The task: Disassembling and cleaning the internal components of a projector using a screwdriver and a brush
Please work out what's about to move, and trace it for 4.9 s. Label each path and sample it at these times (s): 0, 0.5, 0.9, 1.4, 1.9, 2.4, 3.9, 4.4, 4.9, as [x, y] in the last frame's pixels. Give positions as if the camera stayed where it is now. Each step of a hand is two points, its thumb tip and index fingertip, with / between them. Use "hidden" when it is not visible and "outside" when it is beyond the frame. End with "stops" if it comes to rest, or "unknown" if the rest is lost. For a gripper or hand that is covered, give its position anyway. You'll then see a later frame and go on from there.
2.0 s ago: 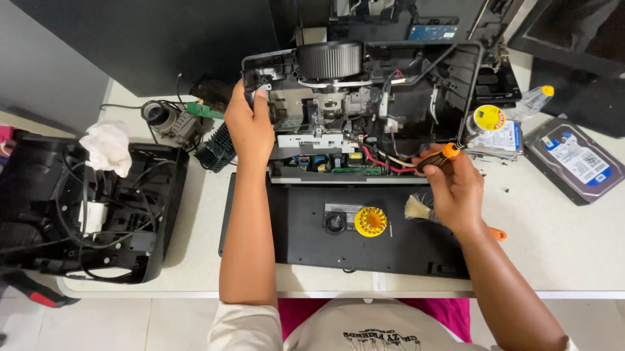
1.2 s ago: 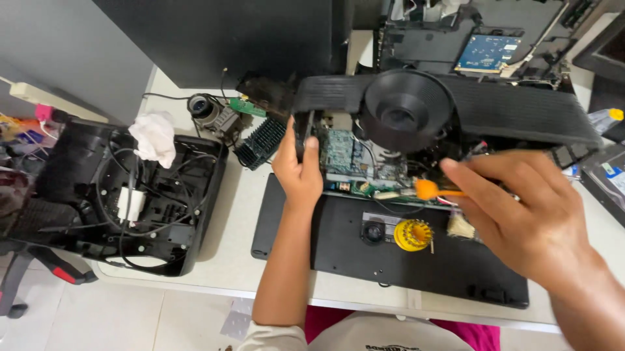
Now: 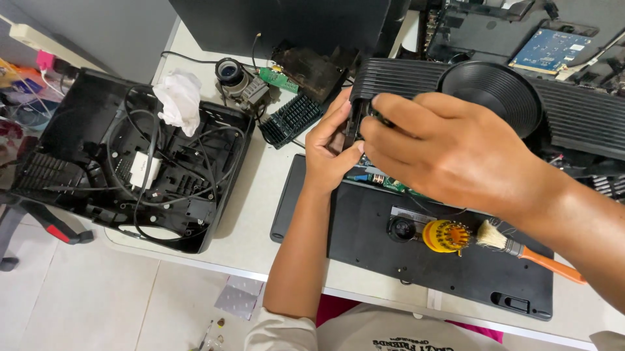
open black projector: [488, 132] [491, 128] [473, 129] [489, 129] stops
orange and black screwdriver: [397, 128] [392, 118] [477, 164] [546, 203] [529, 222] [525, 228] [492, 254] [488, 250] [494, 249]
round yellow bit holder: [445, 236] [445, 236] [445, 236] [445, 236] [445, 236] [445, 236] [455, 245] [451, 245] [447, 243]
small metal screwdriver bit: hidden hidden [431, 147] [499, 188] [507, 196] hidden hidden hidden hidden
left hand: [363, 141]/[349, 102] [358, 128]/[352, 91] [359, 116]/[356, 92] [476, 171]/[467, 141] [514, 197]/[523, 194] [477, 251]/[472, 256] [454, 259]/[457, 248] [436, 258]/[446, 249] [431, 245]/[429, 249]
right hand: [379, 135]/[381, 140] [445, 76]/[431, 52] [491, 180]/[487, 154] [554, 213]/[552, 193] [532, 226]/[536, 204] [529, 235]/[521, 221] [477, 251]/[473, 240] [475, 249]/[471, 241] [474, 243]/[472, 242]

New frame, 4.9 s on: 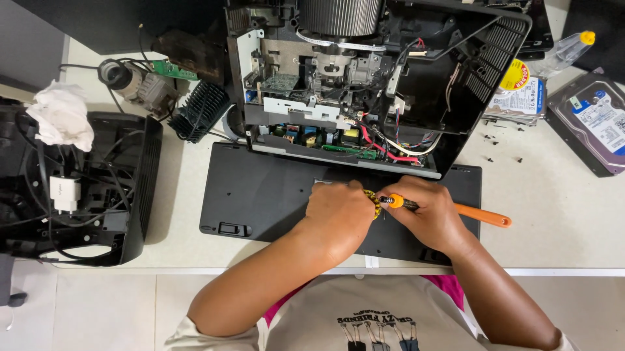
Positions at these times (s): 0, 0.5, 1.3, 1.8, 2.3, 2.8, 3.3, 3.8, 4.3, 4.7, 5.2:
orange and black screwdriver: [402, 203] [399, 208] [418, 202] [416, 203] [414, 204] [425, 209] [415, 195] [393, 192] [397, 201] [393, 203] [506, 123]
small metal screwdriver bit: hidden hidden hidden hidden hidden hidden [373, 185] [365, 170] [369, 184] [367, 191] [511, 94]
left hand: [353, 209]/[353, 214] [351, 211]/[353, 211] [369, 211]/[363, 213] [365, 215]/[367, 216] [372, 214]/[371, 208] [391, 205]/[404, 176] [378, 193]/[383, 157] [360, 169]/[354, 144] [366, 180]/[368, 168] [374, 199]/[373, 170] [246, 65]/[226, 25]
right hand: [384, 201]/[381, 200] [382, 202]/[380, 199] [394, 193]/[396, 191] [393, 194]/[396, 192] [393, 194]/[394, 192] [390, 201]/[391, 198] [394, 202]/[396, 174] [387, 193]/[377, 170] [388, 202]/[382, 181] [395, 208]/[385, 190] [474, 120]/[496, 92]

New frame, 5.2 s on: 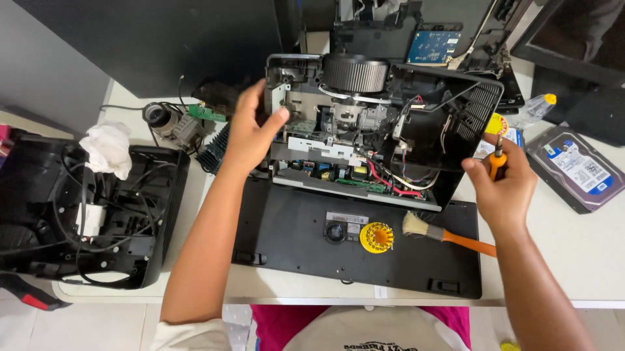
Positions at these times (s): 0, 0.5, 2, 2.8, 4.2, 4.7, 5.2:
open black projector: [373, 127] [374, 128] [367, 119] [354, 126] [356, 121] [357, 125] [353, 117]
orange and black screwdriver: [497, 163] [495, 147] [466, 179] [275, 193] hidden [264, 178] [268, 179]
small metal screwdriver bit: [499, 139] [498, 125] hidden hidden hidden hidden hidden
left hand: [282, 111]/[266, 80] [282, 126]/[277, 96] [274, 181]/[240, 146] [267, 199]/[245, 155] [273, 188]/[251, 152] [266, 186]/[248, 149] [268, 188]/[235, 145]
right hand: [470, 159]/[486, 138] [474, 137]/[486, 132] [432, 201]/[447, 193] [284, 197]/[275, 198] [262, 177]/[284, 190] [258, 196]/[253, 182] [273, 193]/[240, 187]

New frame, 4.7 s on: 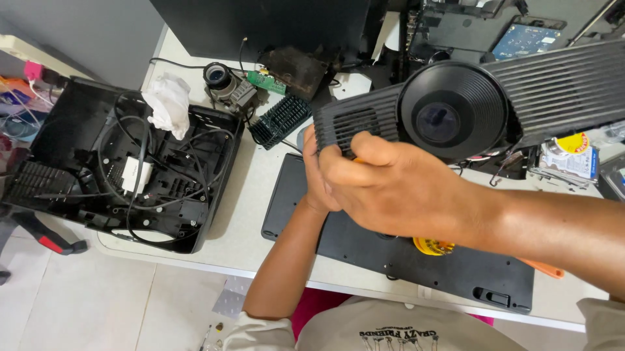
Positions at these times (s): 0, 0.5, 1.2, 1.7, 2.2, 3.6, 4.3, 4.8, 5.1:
open black projector: [469, 117] [461, 107] [452, 104] [436, 92] [432, 86] [425, 87] [425, 85] [405, 95] [395, 95]
orange and black screwdriver: [357, 161] [365, 162] [457, 175] [406, 177] [393, 153] [451, 211] [425, 206] [499, 285] [483, 276]
small metal screwdriver bit: hidden hidden [403, 180] [359, 189] [349, 149] hidden [385, 165] [460, 244] [459, 240]
left hand: [345, 169]/[329, 126] [344, 171]/[313, 119] [352, 164]/[311, 121] [341, 143]/[316, 110] [358, 153]/[308, 121] [348, 158]/[343, 156] [351, 176]/[335, 151] [342, 175]/[305, 147] [333, 164]/[292, 142]
right hand: [350, 178]/[343, 163] [363, 178]/[338, 167] [452, 186]/[487, 153] [413, 175]/[413, 170] [394, 163]/[396, 138] [448, 169]/[432, 163] [397, 174]/[392, 170] [477, 250]/[471, 233] [468, 243]/[465, 238]

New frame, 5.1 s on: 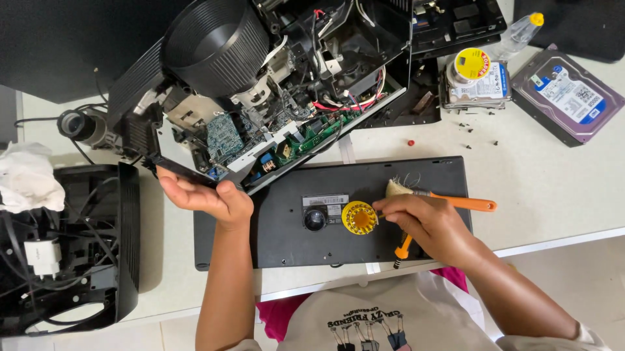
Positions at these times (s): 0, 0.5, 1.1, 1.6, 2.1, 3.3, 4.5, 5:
orange and black screwdriver: [405, 246] [393, 239] [401, 235] [405, 250] [396, 254] [370, 141] [368, 170] [362, 173]
small metal screwdriver bit: hidden hidden hidden hidden [379, 225] [340, 153] [332, 167] [335, 171]
left hand: [221, 183]/[160, 178] [221, 186]/[163, 181] [224, 181]/[166, 180] [234, 171]/[170, 175] [228, 172]/[160, 175] [333, 158]/[330, 150] [331, 166]/[331, 162] [337, 177]/[336, 161]
right hand: [385, 216]/[381, 212] [381, 216]/[375, 216] [393, 210]/[392, 197] [384, 222]/[378, 208] [383, 227]/[383, 215] [380, 141]/[386, 132] [357, 173]/[365, 166] [363, 177]/[358, 163]

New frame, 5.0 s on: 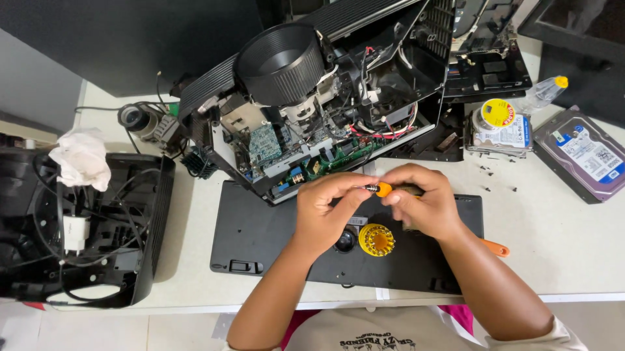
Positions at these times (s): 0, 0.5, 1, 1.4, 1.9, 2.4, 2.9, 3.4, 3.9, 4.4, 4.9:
orange and black screwdriver: [393, 190] [404, 190] [421, 179] [436, 152] [428, 147] [494, 170] [488, 184] [481, 202] stops
small metal screwdriver bit: [364, 187] [389, 188] [409, 172] [434, 131] [433, 130] [471, 157] [470, 161] [469, 165] [468, 171] stops
thin black projector cable: [364, 74] [364, 74] [364, 74] [364, 88] [380, 93] [375, 118] [385, 133] [398, 102] [395, 105] stops
left hand: [369, 190]/[370, 176] [393, 189]/[392, 181] [403, 183]/[384, 135] [362, 108]/[354, 110] [378, 110]/[379, 91] [371, 141]/[371, 123] [383, 147]/[383, 137] [338, 145]/[350, 146] [336, 125]/[332, 122] [316, 148]/[322, 156] [330, 173]/[332, 180]
right hand: [390, 196]/[385, 183] [408, 192]/[398, 182] [410, 198]/[409, 168] [421, 154]/[427, 146] [420, 150]/[418, 142] [486, 177]/[487, 164] [439, 136]/[435, 133] [395, 103]/[384, 102] [390, 111]/[381, 108] stops

